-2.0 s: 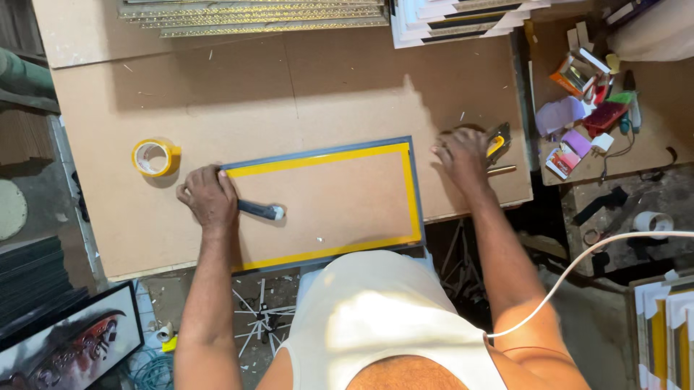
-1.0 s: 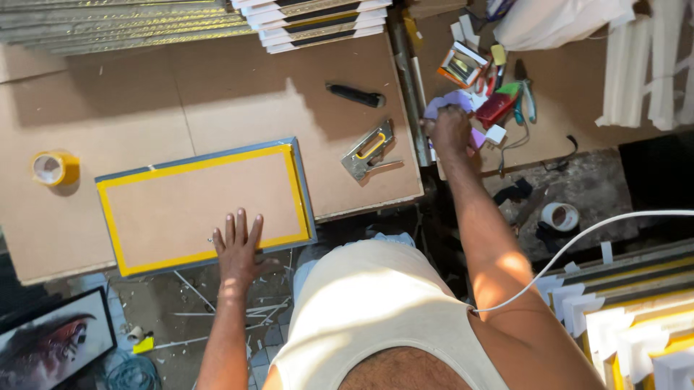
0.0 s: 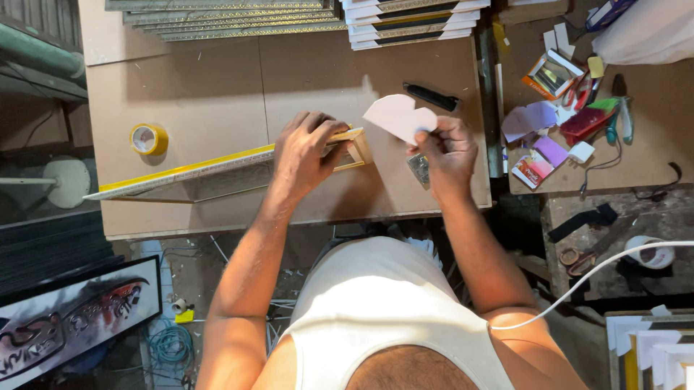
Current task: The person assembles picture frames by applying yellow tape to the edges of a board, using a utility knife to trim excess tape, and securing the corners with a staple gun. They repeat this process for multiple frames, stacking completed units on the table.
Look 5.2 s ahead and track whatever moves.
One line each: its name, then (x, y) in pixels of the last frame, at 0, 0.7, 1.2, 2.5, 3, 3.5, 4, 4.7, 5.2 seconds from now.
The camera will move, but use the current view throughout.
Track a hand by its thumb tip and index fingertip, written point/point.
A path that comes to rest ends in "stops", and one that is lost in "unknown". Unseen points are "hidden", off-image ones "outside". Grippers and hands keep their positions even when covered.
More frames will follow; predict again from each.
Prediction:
picture frame with yellow-taped back: (230, 173) (231, 166) (220, 176) (251, 199) (252, 198) (250, 199) (265, 197) (216, 219) (270, 160)
metal staple gun with yellow grip: (420, 168) (420, 168) (420, 168) (420, 168) (402, 191) (387, 190) (425, 154) stops
white paper corner protector: (399, 117) (355, 121) (342, 142) (344, 183) (349, 181) (344, 176) stops
left hand: (351, 143)/(343, 125) (337, 129)/(337, 113) (338, 158)/(338, 136) (360, 197)/(357, 179) (364, 196)/(360, 179) (363, 194)/(359, 177) (212, 231)/(178, 243) (252, 280)/(219, 268) (258, 173)/(217, 169)
right hand: (419, 136)/(428, 129) (364, 131)/(374, 126) (347, 155)/(361, 136) (385, 202)/(375, 180) (397, 198)/(408, 191) (368, 195)/(386, 194) (364, 204)/(363, 173) (370, 169)/(366, 140) (495, 126)/(515, 111)

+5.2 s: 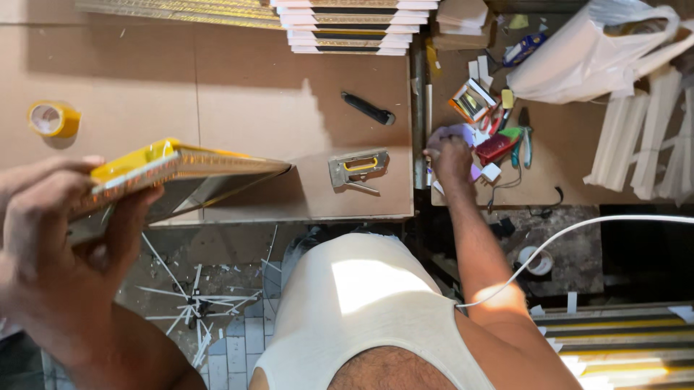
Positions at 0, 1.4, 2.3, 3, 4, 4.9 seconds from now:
picture frame with yellow-taped back: (179, 179) (24, 247) (185, 219) (190, 197) (199, 195) (150, 193)
metal staple gun with yellow grip: (359, 169) (359, 169) (359, 169) (343, 173) (335, 194) (356, 169)
white paper corner protector: hidden (217, 117) (294, 239) (312, 197) (311, 195) hidden
left hand: (150, 201)/(93, 201) (143, 170)/(102, 156) (251, 283)/(248, 253) (314, 209)/(303, 195) (311, 207)/(295, 189) (190, 184)/(183, 190)
right hand: (422, 149)/(439, 137) (197, 145)/(217, 121) (302, 235)/(299, 234) (339, 195)/(338, 168) (320, 207)/(340, 193) (358, 156)/(361, 134)

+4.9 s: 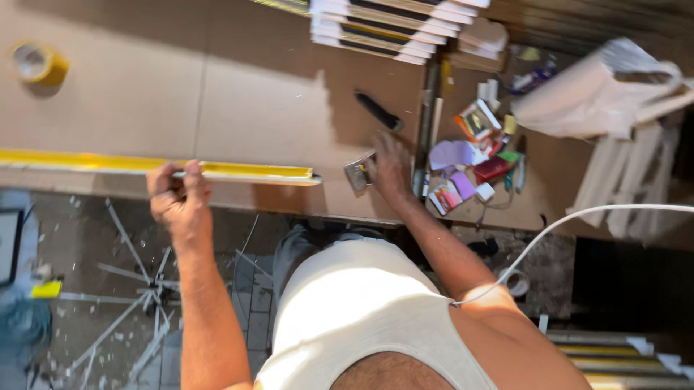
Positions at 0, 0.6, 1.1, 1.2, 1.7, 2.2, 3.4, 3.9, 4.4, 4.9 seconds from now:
picture frame with yellow-taped back: (146, 169) (132, 147) (140, 134) (145, 133) (155, 141) (161, 153) (196, 180) (192, 182) (186, 184) (193, 182)
metal staple gun with yellow grip: (363, 171) (384, 160) (384, 160) (384, 160) (384, 160) (384, 160) (384, 160) (349, 193) (327, 197) (350, 178)
white paper corner protector: hidden hidden (315, 134) (306, 130) (313, 133) (302, 161) (285, 183) (282, 181) (276, 180) (273, 180)
left hand: (193, 165)/(184, 170) (235, 151)/(219, 151) (305, 149)/(297, 125) (304, 144)/(298, 116) (303, 140)/(302, 127) (305, 173)/(311, 152) (316, 199)/(317, 178) (315, 195)/(313, 180) (311, 198)/(310, 181) (258, 178)/(235, 148)
right hand: (368, 158)/(375, 136) (461, 147)/(459, 141) (344, 151)/(351, 145) (335, 147)/(343, 143) (328, 147)/(341, 143) (314, 166)/(331, 157) (329, 194)/(324, 181) (350, 203)/(362, 196) (323, 203)/(341, 202) (334, 193)/(356, 178)

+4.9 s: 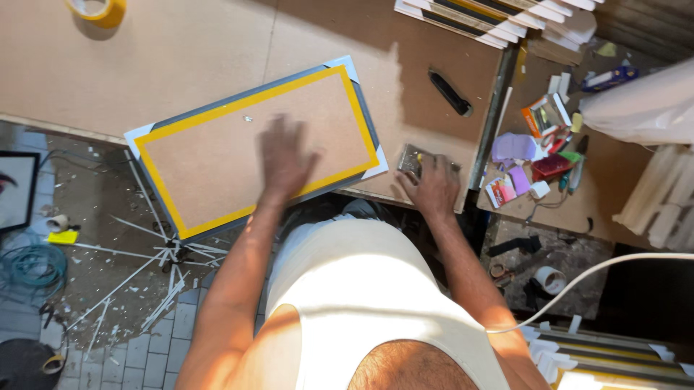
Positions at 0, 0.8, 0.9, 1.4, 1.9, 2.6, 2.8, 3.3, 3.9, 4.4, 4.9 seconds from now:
picture frame with yellow-taped back: (257, 148) (272, 224) (301, 248) (365, 166) (389, 144) (298, 154) (269, 148) (284, 245) (270, 176) (259, 132) (260, 134)
metal staple gun with yellow grip: (423, 164) (447, 159) (447, 159) (447, 159) (447, 159) (447, 159) (447, 159) (447, 159) (447, 159) (447, 159) (417, 162)
white paper corner protector: hidden hidden hidden hidden (539, 98) (433, 57) (441, 64) (440, 230) (376, 231) (369, 169) (371, 167)
left hand: (322, 152)/(302, 118) (294, 294)/(271, 290) (316, 300)/(297, 293) (317, 199)/(292, 203) (422, 138)/(407, 98) (434, 79)/(436, 23) (428, 88)/(426, 44) (407, 269)/(413, 229) (310, 282)/(311, 238) (352, 194)/(353, 157) (373, 177)/(369, 160)
right hand: (397, 176)/(421, 163) (358, 157)/(352, 133) (372, 156)/(371, 128) (507, 146)/(525, 145) (553, 104)/(554, 105) (431, 74)/(458, 47) (436, 79)/(482, 49) (421, 262)/(436, 202) (384, 226)/(382, 235) (383, 173)/(371, 167) (418, 181)/(426, 161)

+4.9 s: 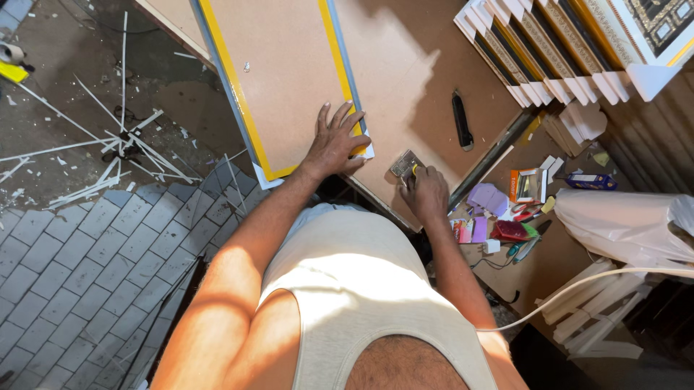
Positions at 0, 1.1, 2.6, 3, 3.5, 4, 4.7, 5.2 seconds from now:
picture frame with yellow-taped back: (280, 65) (280, 69) outside outside outside outside outside outside
metal staple gun with yellow grip: (408, 169) (377, 164) (424, 165) stops
white paper corner protector: (367, 152) (365, 153) (647, 116) stops
left hand: (362, 163)/(367, 145) (363, 166)/(365, 148) (323, 121)/(325, 98) (323, 74)/(323, 29) (211, 70)/(203, 47) (227, 40)/(225, 21) outside outside
right hand: (399, 188)/(415, 173) (364, 166)/(382, 171) (420, 148)/(400, 127) (586, 83)/(599, 51) outside outside (601, 45)/(558, 85) outside

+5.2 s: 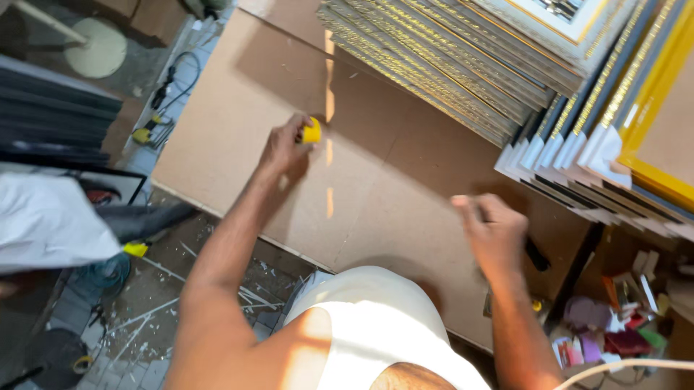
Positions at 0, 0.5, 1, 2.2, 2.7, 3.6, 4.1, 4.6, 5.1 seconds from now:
yellow tape roll: (308, 132) (384, 209) (355, 229) (300, 289) (333, 345) (366, 314) (389, 313) (369, 330) (365, 319)
gold picture frame with calligraphy: hidden hidden hidden (412, 93) (377, 157) (332, 236) (337, 267) stops
left hand: (317, 144)/(311, 120) (392, 245)/(391, 219) (365, 240)/(368, 231) (300, 283)/(303, 278) (330, 350)/(329, 344) (369, 324)/(364, 320) (399, 322)/(392, 314) (378, 334)/(372, 326) (370, 318)/(367, 315)
right hand: (459, 199)/(464, 202) (400, 243)/(412, 220) (484, 174)/(495, 159) (453, 174)/(454, 158) (440, 215)/(457, 191) (397, 289)/(368, 280) (393, 321)/(393, 314) (428, 243)/(433, 241) (414, 237)/(418, 235)

